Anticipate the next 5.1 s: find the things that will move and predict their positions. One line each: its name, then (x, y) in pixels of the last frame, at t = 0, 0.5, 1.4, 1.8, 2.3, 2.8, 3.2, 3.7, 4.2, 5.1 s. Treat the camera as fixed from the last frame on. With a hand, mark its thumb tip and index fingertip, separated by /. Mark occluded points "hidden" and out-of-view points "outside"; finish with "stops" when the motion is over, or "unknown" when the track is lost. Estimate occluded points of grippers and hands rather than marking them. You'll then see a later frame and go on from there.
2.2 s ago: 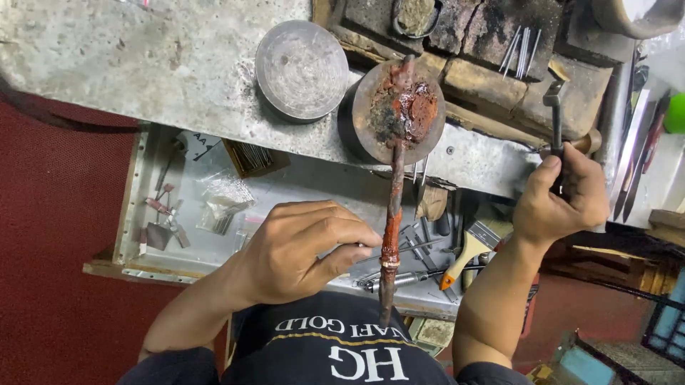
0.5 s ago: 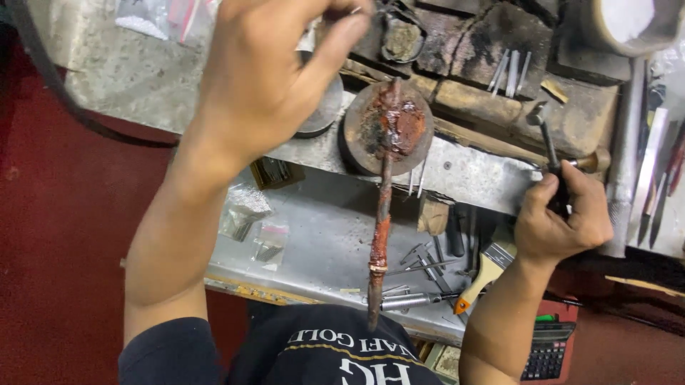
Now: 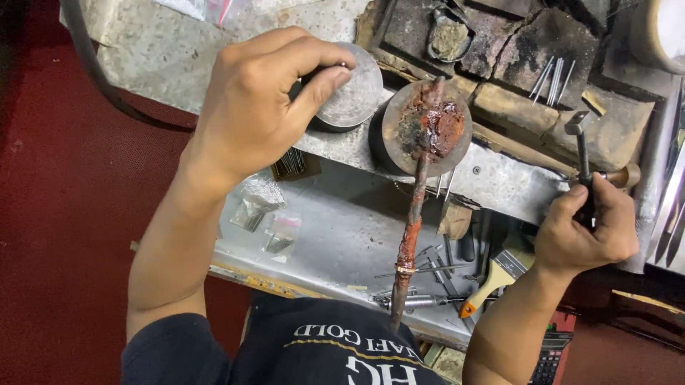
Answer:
small steel hammer with black handle: (583, 167) (586, 166) (585, 167) (585, 166) (586, 165) (608, 179) (605, 174) (602, 173) (603, 176) (501, 304)
thin steel setting punch: (341, 65) (346, 67) (346, 66) (346, 64) (373, 179) (411, 286) (417, 284) (417, 284) (418, 284) (422, 284)
left hand: (347, 70)/(350, 60) (352, 72)/(354, 63) (351, 69)/(353, 61) (349, 67)/(351, 61) (381, 188)/(383, 174) (417, 288)/(415, 280) (422, 285)/(420, 279) (421, 284)/(418, 280) (420, 280)/(415, 278) (421, 269)/(413, 270)
right hand: (587, 186)/(594, 178) (588, 184)/(595, 178) (587, 186)/(593, 178) (586, 185)/(594, 178) (588, 185)/(594, 176) (605, 199)/(615, 188) (603, 196)/(614, 188) (602, 196)/(613, 187) (602, 197)/(611, 188) (522, 321)/(531, 302)

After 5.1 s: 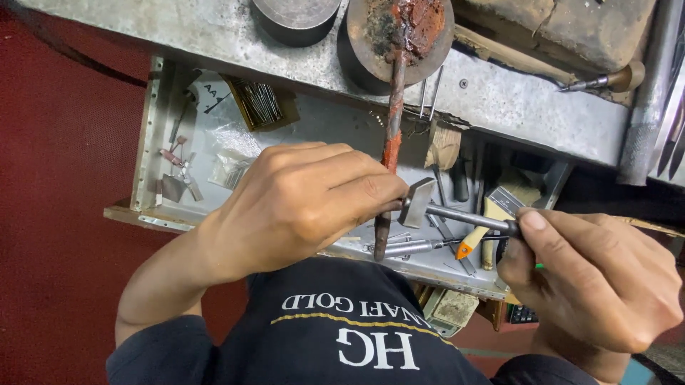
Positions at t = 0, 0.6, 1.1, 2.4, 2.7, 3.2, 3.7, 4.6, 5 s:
small steel hammer with black handle: (492, 222) (488, 223) (515, 212) (577, 75) (576, 76) (578, 74) (579, 74) (578, 71) (577, 68)
thin steel setting punch: (401, 202) (400, 203) (389, 191) hidden outside outside outside outside (388, 162)
left hand: (399, 186)/(390, 188) (399, 187)/(387, 192) (391, 198)/(393, 188) unknown
right hand: (515, 236)/(524, 215) (515, 235)/(523, 216) (539, 227)/(552, 208) (587, 94)/(592, 81) (585, 96)/(591, 83) (585, 94)/(589, 84) stops

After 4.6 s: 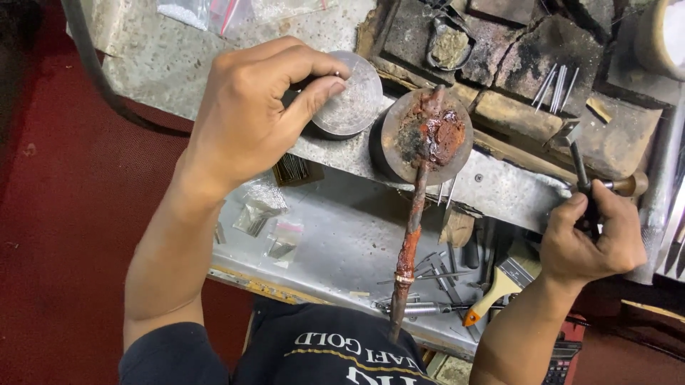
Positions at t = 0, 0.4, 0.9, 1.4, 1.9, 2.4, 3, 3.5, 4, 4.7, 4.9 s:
small steel hammer with black handle: (581, 174) (580, 172) (579, 168) (579, 170) (578, 171) (579, 171) (578, 173) (547, 281) (495, 315) (494, 316) (497, 320)
thin steel setting punch: (337, 74) (405, 266) (415, 295) (419, 293) (419, 294) (419, 291) (424, 294) (426, 298) stops
left hand: (344, 84)/(345, 73) (407, 267)/(410, 257) (419, 299)/(419, 290) (420, 295)/(420, 289) (420, 295)/(419, 290) (421, 294)/(418, 289) (425, 291)/(419, 289) (426, 292)/(420, 292) (422, 283)/(419, 290) (425, 285)/(418, 288) (429, 289)/(422, 288)
right hand: (589, 195)/(593, 185) (587, 192)/(591, 186) (586, 194)/(592, 185) (585, 194)/(592, 185) (585, 193)/(591, 184) (585, 195)/(591, 186) (583, 194)/(590, 187) (566, 293)/(576, 281) (517, 328)/(525, 317) stops

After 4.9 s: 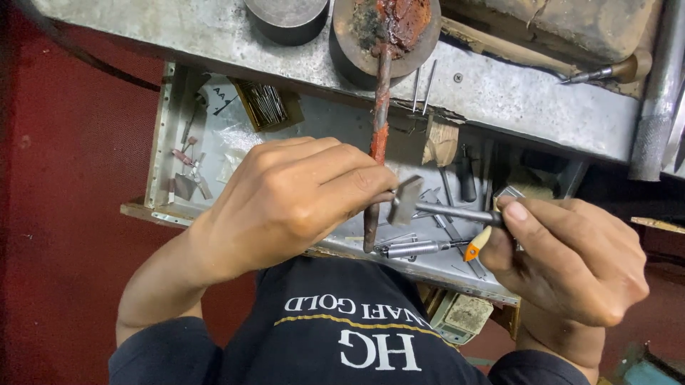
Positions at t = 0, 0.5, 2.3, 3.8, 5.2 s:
small steel hammer with black handle: (477, 216) (481, 216) (589, 76) (592, 73) (584, 63)
thin steel setting punch: (392, 192) (393, 192) outside outside (390, 189)
left hand: (393, 179)/(385, 179) (387, 171)/(382, 182) outside outside (396, 194)/(393, 183)
right hand: (496, 222)/(505, 210) (498, 219)/(507, 207) (596, 95)/(602, 82) (594, 96)/(603, 79) (591, 93)/(597, 78)

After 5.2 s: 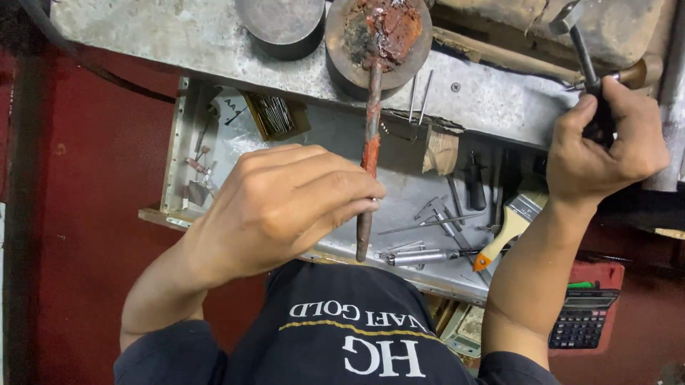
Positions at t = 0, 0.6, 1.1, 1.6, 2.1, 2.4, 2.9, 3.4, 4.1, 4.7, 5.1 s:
small steel hammer with black handle: (588, 68) (588, 70) (587, 72) (565, 126) (476, 223) (467, 226) (538, 158) (613, 63) (599, 70) stops
thin steel setting punch: (374, 199) (376, 198) (378, 198) (383, 201) (385, 206) (384, 206) (363, 178) (246, 27) outside stops
left hand: (380, 204)/(376, 193) (379, 201)/(373, 195) (381, 201)/(373, 194) (382, 199)/(373, 197) (367, 181)/(373, 198) (369, 183)/(370, 199) (362, 188)/(374, 182) (259, 32)/(264, 20) outside outside outside
right hand: (596, 99)/(601, 83) (595, 99)/(604, 84) (594, 98)/(605, 86) (579, 146)/(587, 130) (496, 228)/(503, 217) (485, 231)/(492, 219) (563, 172)/(562, 158) (618, 91)/(630, 71) (604, 94)/(618, 79) stops

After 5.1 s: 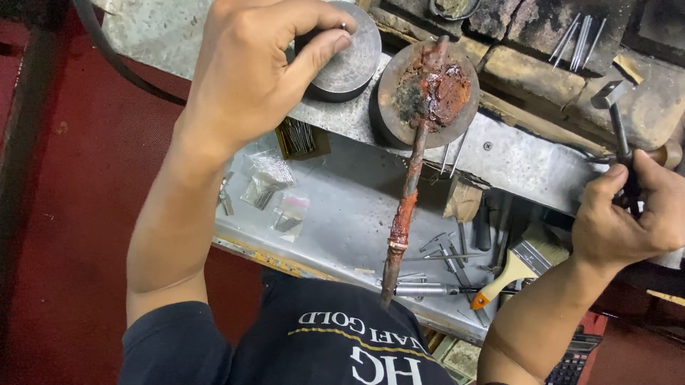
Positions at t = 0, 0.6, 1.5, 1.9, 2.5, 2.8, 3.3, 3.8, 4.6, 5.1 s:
small steel hammer with black handle: (623, 143) (621, 142) (623, 143) (622, 139) (637, 196) (640, 216) (631, 215) (565, 244) (489, 272) (484, 272)
thin steel setting punch: (344, 26) (342, 25) (343, 25) (416, 227) (435, 261) stops
left hand: (348, 34)/(351, 26) (347, 30)/(346, 26) (346, 34)/(341, 28) (421, 235)/(419, 225) (431, 260)/(419, 258) (429, 259)/(414, 255) (428, 258)/(412, 256) (427, 248)/(403, 259) (423, 244)/(405, 259) (419, 241)/(398, 257)
right hand: (625, 167)/(636, 158) (625, 167)/(638, 155) (626, 167)/(638, 156) (627, 163)/(637, 150) (638, 215)/(651, 205) (639, 239)/(655, 226) (633, 237)/(646, 227) (577, 258)/(594, 247) (507, 281)/(518, 273) (503, 281)/(514, 273)

